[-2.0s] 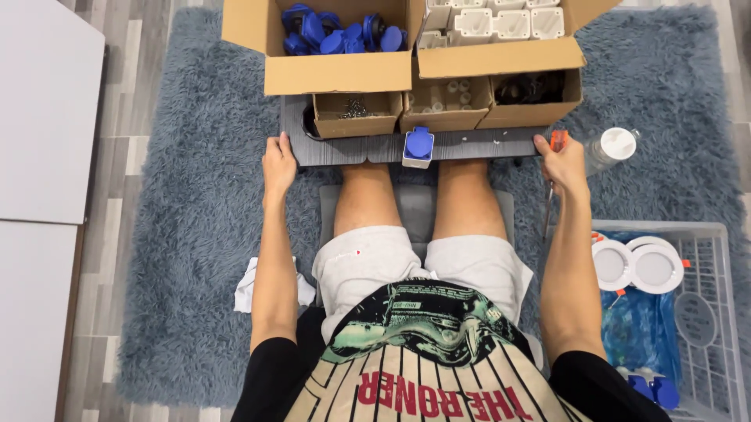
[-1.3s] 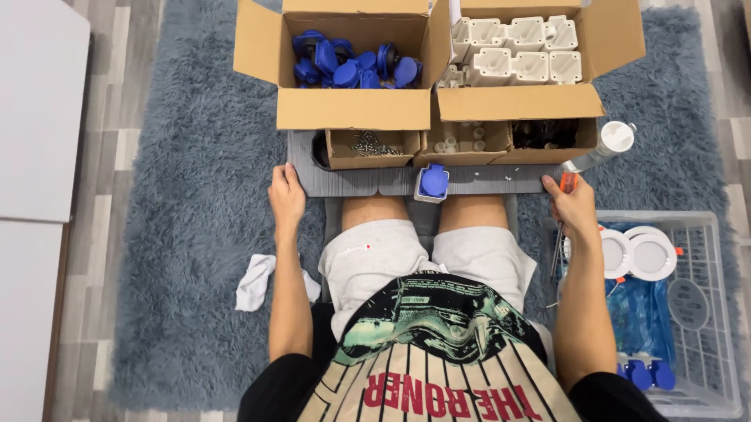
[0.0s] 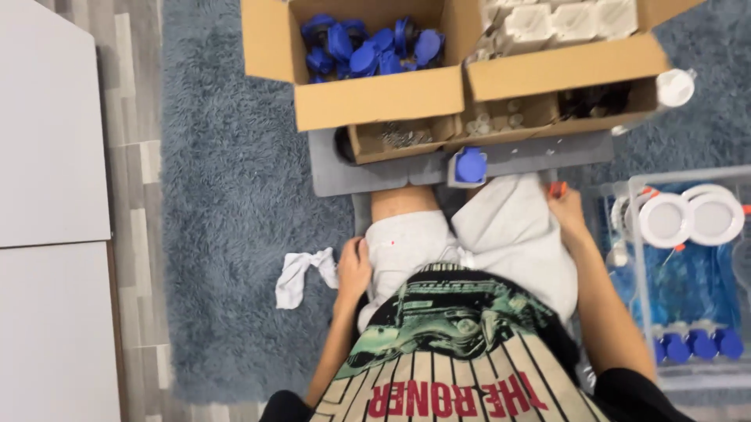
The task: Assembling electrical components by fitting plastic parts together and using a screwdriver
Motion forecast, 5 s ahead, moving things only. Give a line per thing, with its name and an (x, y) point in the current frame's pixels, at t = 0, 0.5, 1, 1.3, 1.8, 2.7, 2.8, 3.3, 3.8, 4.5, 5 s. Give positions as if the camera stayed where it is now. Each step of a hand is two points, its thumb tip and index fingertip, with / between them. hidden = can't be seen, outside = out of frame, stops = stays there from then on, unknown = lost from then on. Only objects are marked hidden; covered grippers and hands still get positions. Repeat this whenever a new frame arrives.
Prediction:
orange-handled screwdriver: (556, 192) (550, 207) (537, 204) (554, 190) (563, 197) (614, 140) (619, 159) (610, 197) (625, 268) (457, 192) (491, 195)
gray lap table: (460, 143) (460, 143) (460, 143) (460, 143) (460, 143) (446, 136) (452, 153) (454, 183) (489, 271) stops
left hand: (363, 242)/(363, 240) (376, 266)/(358, 251) (389, 205)/(381, 205) (380, 191)/(378, 195) (420, 185)/(392, 172) (315, 160)/(302, 150) (317, 174)/(304, 164) (327, 199)/(307, 187) (344, 227)/(329, 216) (391, 228)/(384, 217) (388, 218)/(387, 208)
right hand: (542, 190)/(543, 196) (540, 201)/(538, 204) (525, 200)/(523, 198) (544, 183)/(542, 182) (547, 192)/(550, 191) (592, 131)/(597, 128) (595, 147)/(603, 141) (589, 196)/(607, 181) (614, 276)/(615, 255) (460, 198)/(472, 183) (506, 201)/(522, 183)

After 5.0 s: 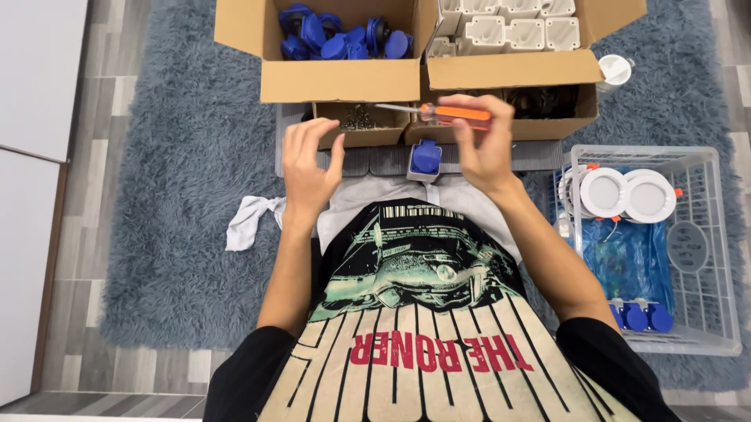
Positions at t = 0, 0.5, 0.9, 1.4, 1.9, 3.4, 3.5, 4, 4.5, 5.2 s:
orange-handled screwdriver: (439, 113) (474, 104) (479, 103) (497, 103) (505, 112) (478, 131) stops
small metal screw: hidden (362, 106) (359, 107) (365, 106) (374, 113) (435, 173) (434, 173) (435, 176) hidden hidden
left hand: (341, 135)/(340, 121) (364, 111)/(367, 104) (358, 108)/(365, 101) (360, 111)/(362, 103) (370, 113)/(371, 108) (440, 181)/(427, 156) stops
right hand: (452, 119)/(468, 101) (519, 102)/(529, 82) (537, 99)/(542, 81) (569, 99)/(574, 79) (555, 113)/(587, 85) (489, 130)/(506, 87) (488, 138)/(496, 83) (455, 133)/(484, 79) (460, 136)/(477, 87) (456, 137)/(469, 93)

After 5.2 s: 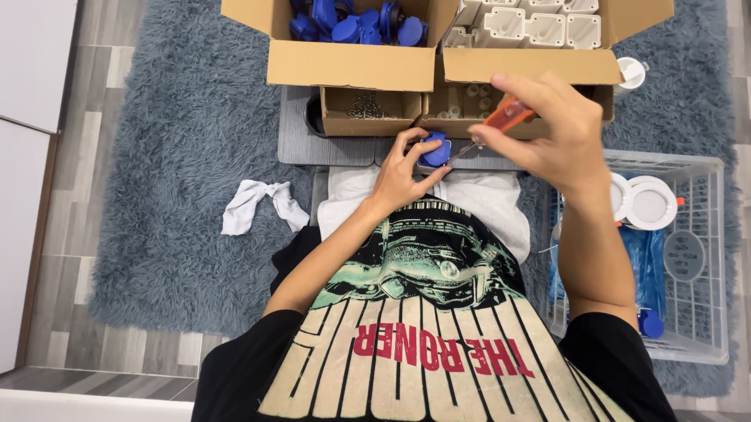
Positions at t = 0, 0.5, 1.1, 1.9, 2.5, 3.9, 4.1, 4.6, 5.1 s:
orange-handled screwdriver: (495, 124) (489, 136) (490, 127) (483, 134) (486, 129) (440, 103) (437, 104) (512, 98) (525, 97)
small metal screw: hidden hidden hidden hidden hidden hidden hidden (413, 102) (394, 104)
left hand: (446, 170)/(437, 142) (445, 170)/(436, 142) (445, 169)/(437, 141) (446, 168)/(437, 140) (446, 168)/(437, 140) (448, 166)/(442, 138) (453, 173)/(446, 139) (419, 133)/(415, 115) (395, 113)/(400, 98)
right hand: (475, 126)/(496, 79) (505, 151)/(491, 91) (495, 138)/(491, 68) (499, 144)/(482, 83) (487, 135)/(484, 75) (442, 105)/(464, 86) (434, 108)/(452, 89) (537, 91)/(572, 74) (557, 94)/(600, 78)

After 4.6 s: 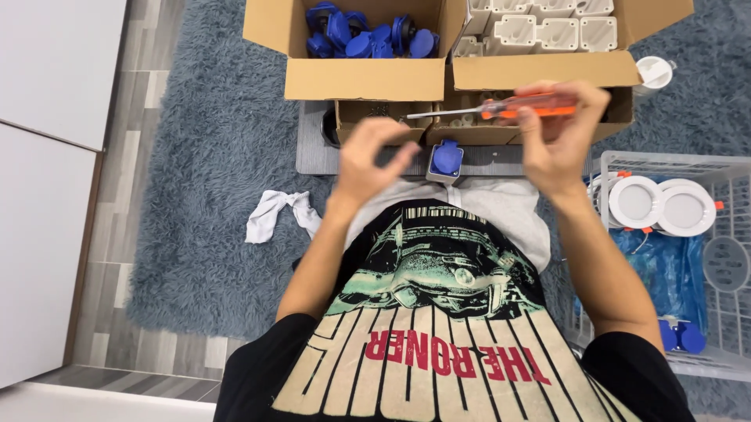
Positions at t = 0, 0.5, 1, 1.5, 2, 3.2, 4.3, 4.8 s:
orange-handled screwdriver: (499, 109) (508, 108) (508, 108) (519, 117) (453, 140) (430, 114) (439, 117) (439, 121)
small metal screw: (404, 117) (389, 120) (387, 122) (416, 148) hidden hidden hidden hidden
left hand: (415, 146)/(409, 129) (390, 128)/(393, 115) (386, 130)/(392, 119) (424, 164)/(422, 127) (449, 178)/(460, 141) (439, 131)/(427, 88) (451, 121)/(454, 91) (458, 128)/(462, 92)
right hand: (522, 101)/(554, 83) (539, 104)/(579, 86) (542, 101)/(582, 84) (550, 99)/(600, 60) (440, 162)/(450, 115) (431, 175)/(443, 149) stops

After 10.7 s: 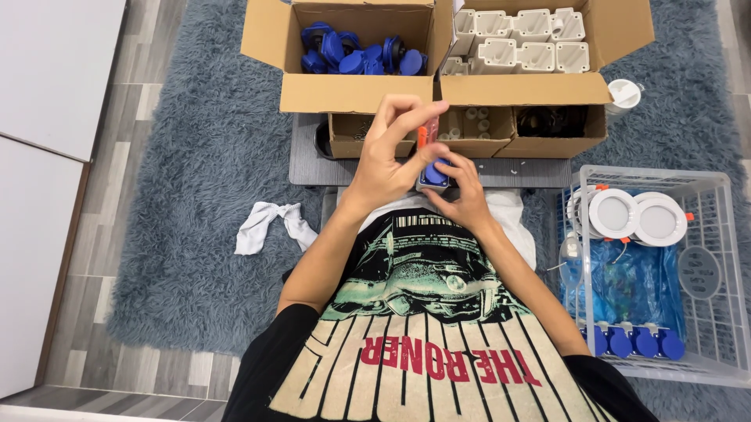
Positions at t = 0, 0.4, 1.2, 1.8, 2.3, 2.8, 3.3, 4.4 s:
orange-handled screwdriver: (427, 136) (427, 138) (350, 118) (339, 118) (341, 130) (362, 165) (366, 173) (370, 178)
small metal screw: hidden hidden hidden hidden (414, 128) (456, 183) (460, 193) (462, 196)
left hand: (445, 147)/(445, 103) (443, 159)/(444, 103) (357, 124)/(335, 104) (345, 121)/(305, 105) (341, 132)/(286, 111) (355, 165)/(288, 131) (357, 174)/(292, 139) (359, 182)/(291, 144)
right hand: (423, 188)/(435, 164) (423, 188)/(435, 166) (427, 192)/(439, 166) (427, 193)/(438, 166) (425, 192)/(435, 168) (463, 191)/(451, 171) (464, 195)/(460, 185) (466, 198)/(470, 193)

